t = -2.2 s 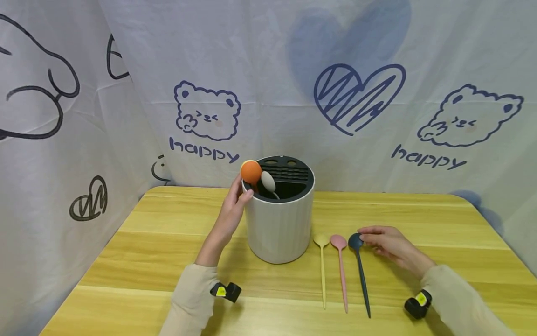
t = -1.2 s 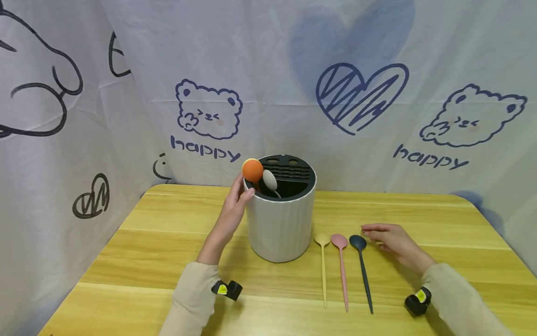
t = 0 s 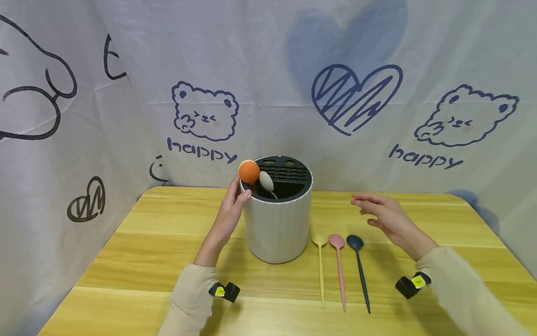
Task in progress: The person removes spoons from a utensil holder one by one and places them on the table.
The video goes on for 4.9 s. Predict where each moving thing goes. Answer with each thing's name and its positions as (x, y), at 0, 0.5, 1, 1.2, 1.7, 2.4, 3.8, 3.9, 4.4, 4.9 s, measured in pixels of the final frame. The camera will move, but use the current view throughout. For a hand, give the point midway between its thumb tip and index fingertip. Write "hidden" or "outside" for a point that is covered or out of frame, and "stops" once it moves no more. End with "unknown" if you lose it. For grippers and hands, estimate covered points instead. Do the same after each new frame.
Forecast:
white spoon: (267, 182) (267, 182) (267, 182) (267, 182) (267, 182) (267, 182) (272, 176) (272, 174) (275, 163) (285, 140)
right hand: (346, 197) (332, 181) (308, 172) (300, 175) (282, 178) (273, 176) (274, 174) (276, 172) (279, 161) (289, 140)

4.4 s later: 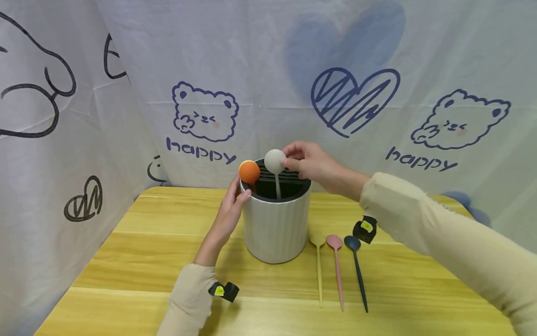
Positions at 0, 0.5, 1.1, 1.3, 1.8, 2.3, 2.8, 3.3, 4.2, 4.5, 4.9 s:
white spoon: (275, 163) (285, 140) (297, 130) (299, 140) (303, 176) (306, 200) (318, 210) (327, 214) (359, 230) (367, 234) (372, 237)
right hand: (279, 161) (290, 140) (302, 129) (303, 136) (305, 168) (306, 189) (317, 200) (326, 203) (355, 217) (363, 221) (367, 225)

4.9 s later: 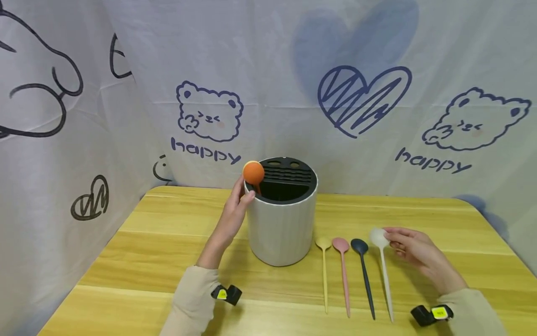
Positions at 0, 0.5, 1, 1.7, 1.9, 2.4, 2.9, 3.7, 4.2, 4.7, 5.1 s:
white spoon: (380, 241) (380, 242) (377, 249) (377, 253) (379, 253) (390, 273) stops
right hand: (375, 228) (378, 231) (374, 235) (372, 239) (373, 240) (376, 235) (379, 227) (337, 203) (317, 166) (281, 159) (263, 161)

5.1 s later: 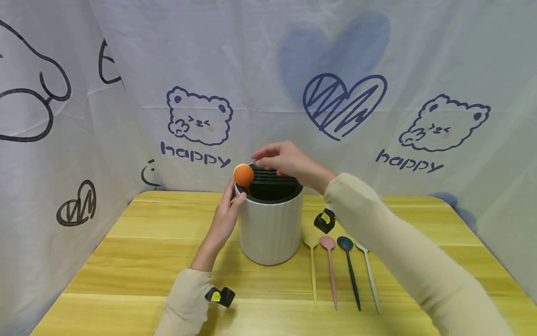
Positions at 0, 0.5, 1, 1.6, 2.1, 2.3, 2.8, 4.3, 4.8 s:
orange spoon: (244, 176) (244, 180) (247, 179) (251, 177) (254, 163) (255, 159) (263, 145) (284, 130) (288, 157)
right hand: (253, 162) (246, 170) (249, 177) (253, 173) (256, 160) (257, 155) (265, 141) (287, 124) (290, 149)

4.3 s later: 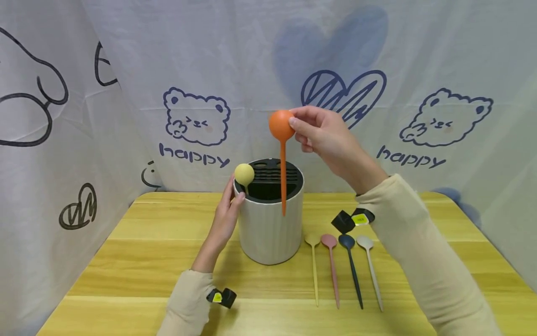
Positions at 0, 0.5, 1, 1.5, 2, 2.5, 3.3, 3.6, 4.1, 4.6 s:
orange spoon: (282, 129) (286, 157) (294, 182) (298, 203) (309, 214) (323, 215) (362, 219) (376, 227) (383, 233) (385, 236)
right hand: (284, 123) (288, 149) (295, 171) (299, 190) (309, 202) (321, 205) (359, 209) (371, 217) (378, 223) (382, 226)

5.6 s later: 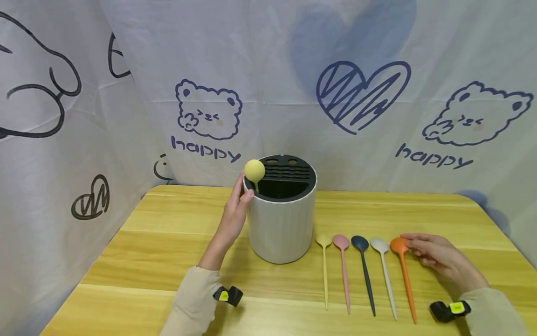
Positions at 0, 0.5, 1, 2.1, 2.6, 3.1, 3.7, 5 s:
right hand: (394, 235) (390, 236) (395, 230) (340, 186) (307, 167) (287, 156) (262, 163) (259, 167)

